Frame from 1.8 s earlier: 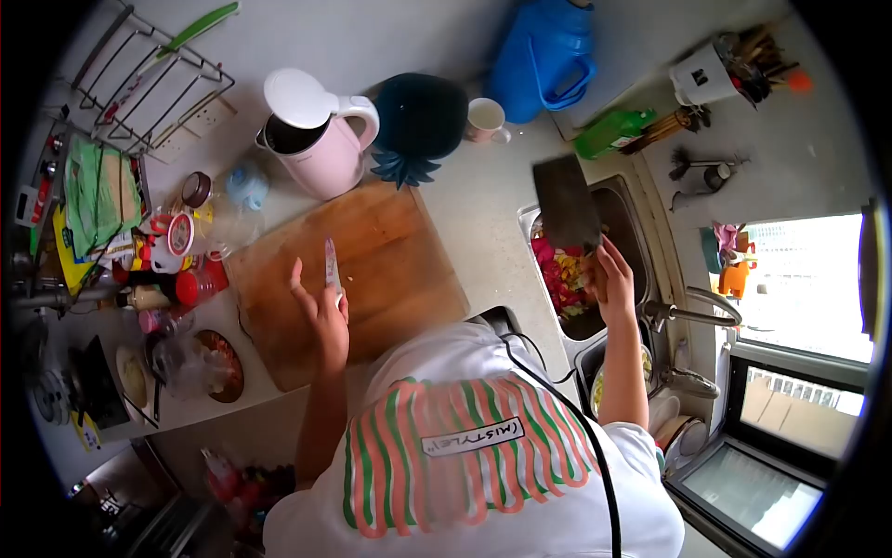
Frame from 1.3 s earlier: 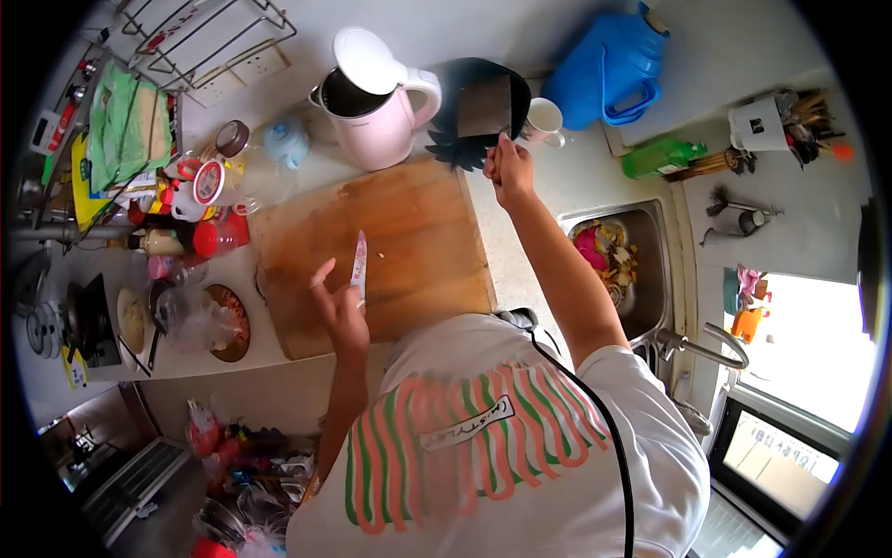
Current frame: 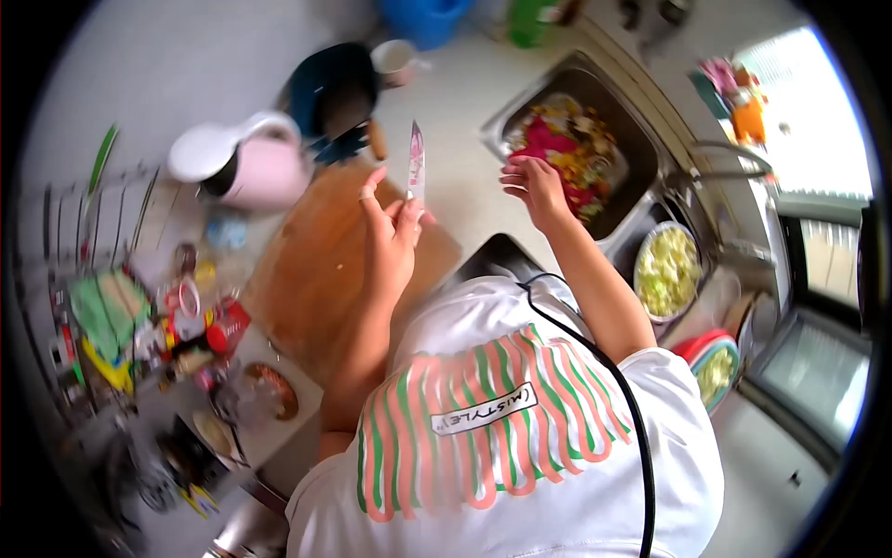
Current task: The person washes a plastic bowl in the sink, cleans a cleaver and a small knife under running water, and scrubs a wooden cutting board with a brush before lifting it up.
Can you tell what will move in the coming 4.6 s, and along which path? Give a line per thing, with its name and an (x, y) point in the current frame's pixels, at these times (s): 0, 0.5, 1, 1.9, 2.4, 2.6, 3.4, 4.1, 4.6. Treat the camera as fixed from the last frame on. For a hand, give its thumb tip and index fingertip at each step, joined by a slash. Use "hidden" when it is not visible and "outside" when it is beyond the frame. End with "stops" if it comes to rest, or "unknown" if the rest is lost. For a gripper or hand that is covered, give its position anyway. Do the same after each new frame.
small knife with floral blade: (415, 172) (631, 139) (671, 149) (672, 159) (671, 165) (673, 166) (678, 161) (666, 159) (671, 164)
metal faucet lever: (664, 207) (686, 193) (704, 197) (687, 203) stops
left hand: (415, 202)/(387, 170) (623, 151)/(602, 108) (671, 157)/(644, 115) (676, 162)/(649, 116) (669, 171)/(647, 118) (667, 171)/(647, 116) (660, 163)/(691, 117) (659, 161)/(633, 93) (665, 169)/(640, 102)
right hand: (525, 159)/(513, 161) (678, 195)/(669, 202) (678, 194)/(673, 205) (678, 198)/(676, 207) (674, 159)/(662, 156) (681, 153)/(670, 152) (677, 162)/(658, 156) (681, 163)/(671, 161) (671, 158)/(659, 160)

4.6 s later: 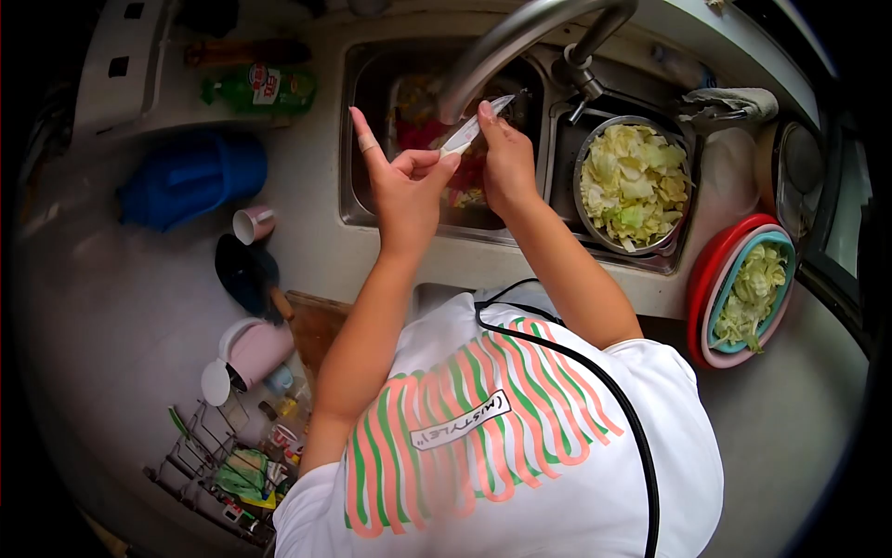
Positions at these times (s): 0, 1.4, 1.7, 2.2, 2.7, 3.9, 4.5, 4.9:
small knife with floral blade: (466, 134) (451, 131) (451, 131) (459, 136) (441, 132) hidden hidden hidden
left hand: (454, 159)/(358, 120) (436, 158)/(334, 119) (440, 156)/(338, 118) (440, 162)/(348, 128) (430, 149)/(340, 125) (363, 347)/(317, 345) (353, 423)/(336, 432) (365, 420)/(346, 427)
right hand: (474, 111)/(464, 126) (467, 120)/(467, 146) (466, 123)/(468, 143) (498, 124)/(488, 123) (573, 128)/(552, 129) (448, 183)/(451, 172) (219, 115)/(239, 105) unknown

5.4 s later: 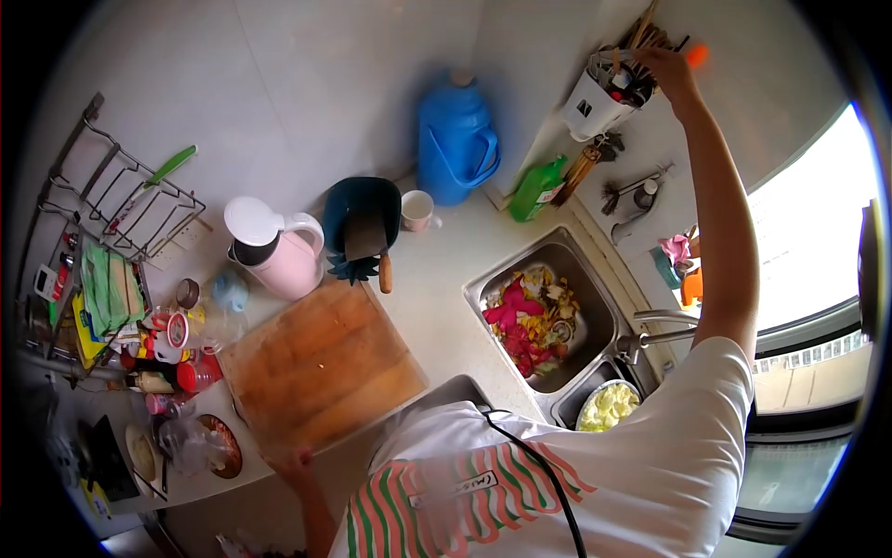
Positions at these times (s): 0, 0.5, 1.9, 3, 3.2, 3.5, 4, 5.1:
wooden cutting board: (323, 371) (323, 371) (338, 378) (473, 365) (473, 363) (479, 370) (478, 376) (513, 354)
bamboo scrub brush: (578, 173) (578, 173) (578, 173) (578, 173) (575, 176) (590, 171) (531, 377) (622, 325)
left hand: (290, 451)/(261, 448) (276, 456)/(251, 464) (282, 453)/(269, 465) (411, 441)/(379, 437) (414, 445)/(384, 440) (439, 444)/(416, 426) (441, 444)/(422, 428) (483, 415)/(467, 402)
right hand: (636, 52)/(633, 53) (625, 33)/(639, 49) (426, 368)/(435, 348) (578, 245)/(583, 242) (583, 161)/(601, 159) (608, 136)/(621, 144) (564, 402)/(564, 384) (621, 360)/(630, 348)

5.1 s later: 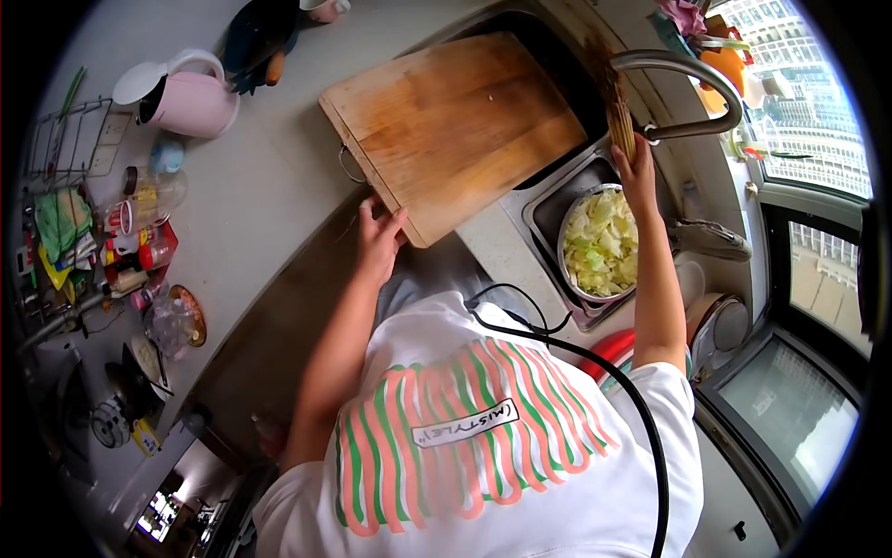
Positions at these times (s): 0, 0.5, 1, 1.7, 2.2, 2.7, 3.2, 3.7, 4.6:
bamboo scrub brush: (616, 106) (627, 119) (474, 208) (551, 129) (510, 150) (456, 153) (497, 125) (413, 145) (523, 132)
left hand: (402, 211)/(386, 195) (414, 204)/(398, 188) (423, 202)/(406, 185) stops
right hand: (614, 148)/(628, 135) (620, 158)/(635, 148) (531, 261)/(521, 226) (569, 167)/(568, 136) (545, 201)/(540, 166) (494, 197)/(489, 162) (509, 151)/(508, 124) (460, 187)/(445, 147) (542, 150)/(547, 133)

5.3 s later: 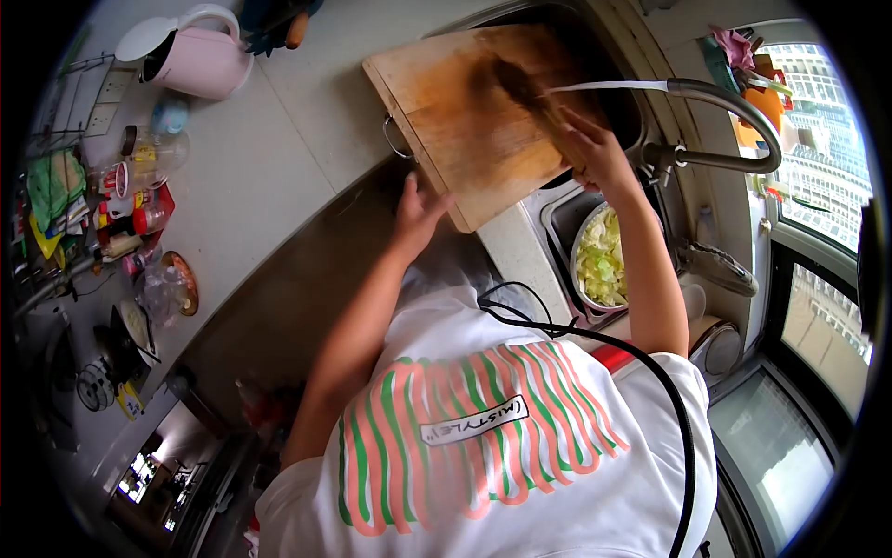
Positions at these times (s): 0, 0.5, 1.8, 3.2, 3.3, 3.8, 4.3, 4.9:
wooden cutting board: (484, 119) (484, 120) (499, 119) (374, 184) (367, 190) (364, 195) (382, 186) (400, 177)
bamboo scrub brush: (541, 112) (603, 134) (608, 181) (614, 105) (598, 143) (562, 176) (617, 194) (628, 177)
left hand: (448, 194)/(429, 170) (451, 194)/(435, 168) (455, 195)/(447, 168) (285, 295)/(274, 260) (275, 298)/(265, 264) (279, 295)/(270, 268) (294, 286)/(287, 260) (318, 269)/(317, 247)
right hand: (568, 128)/(563, 112) (615, 143)/(612, 128) (615, 211)/(619, 188) (622, 172)/(626, 145) (621, 187)/(620, 165) (585, 235)/(590, 202) (624, 232)/(631, 208) (630, 217)/(643, 191)

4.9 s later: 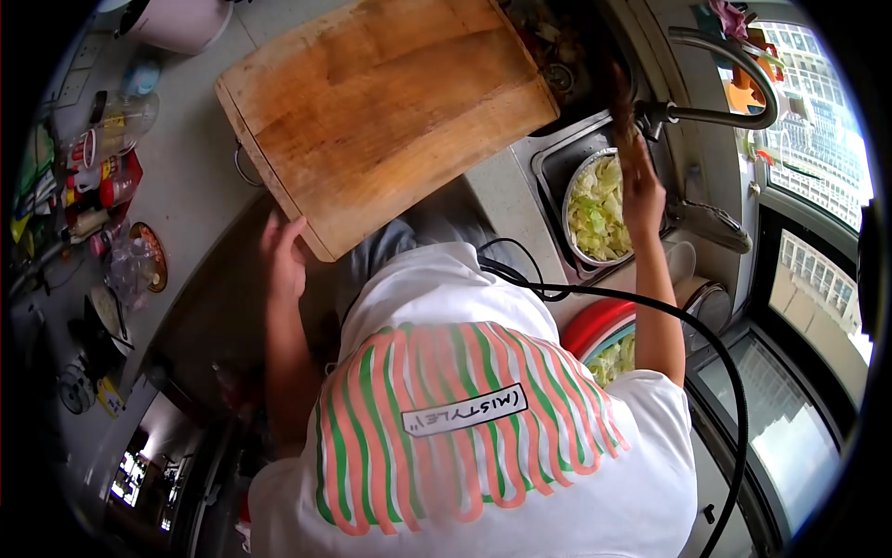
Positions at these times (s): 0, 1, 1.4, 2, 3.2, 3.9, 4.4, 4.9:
wooden cutting board: (386, 114) (478, 75) (487, 67) stops
bamboo scrub brush: (624, 123) (659, 95) (619, 112) (556, 153) (534, 128) (542, 96) (504, 73) (538, 78)
left hand: (295, 214)/(293, 193) (420, 123)/(413, 116) (444, 106)/(433, 104) (428, 125)/(427, 119) (441, 132)/(434, 125) (454, 136)/(442, 124) stops
right hand: (627, 162)/(641, 137) (653, 122)/(669, 104) (626, 157)/(630, 136) (603, 188)/(590, 169) (560, 174)/(560, 154) (561, 133)/(554, 108) (534, 124)/(532, 90) (565, 126)/(562, 91)

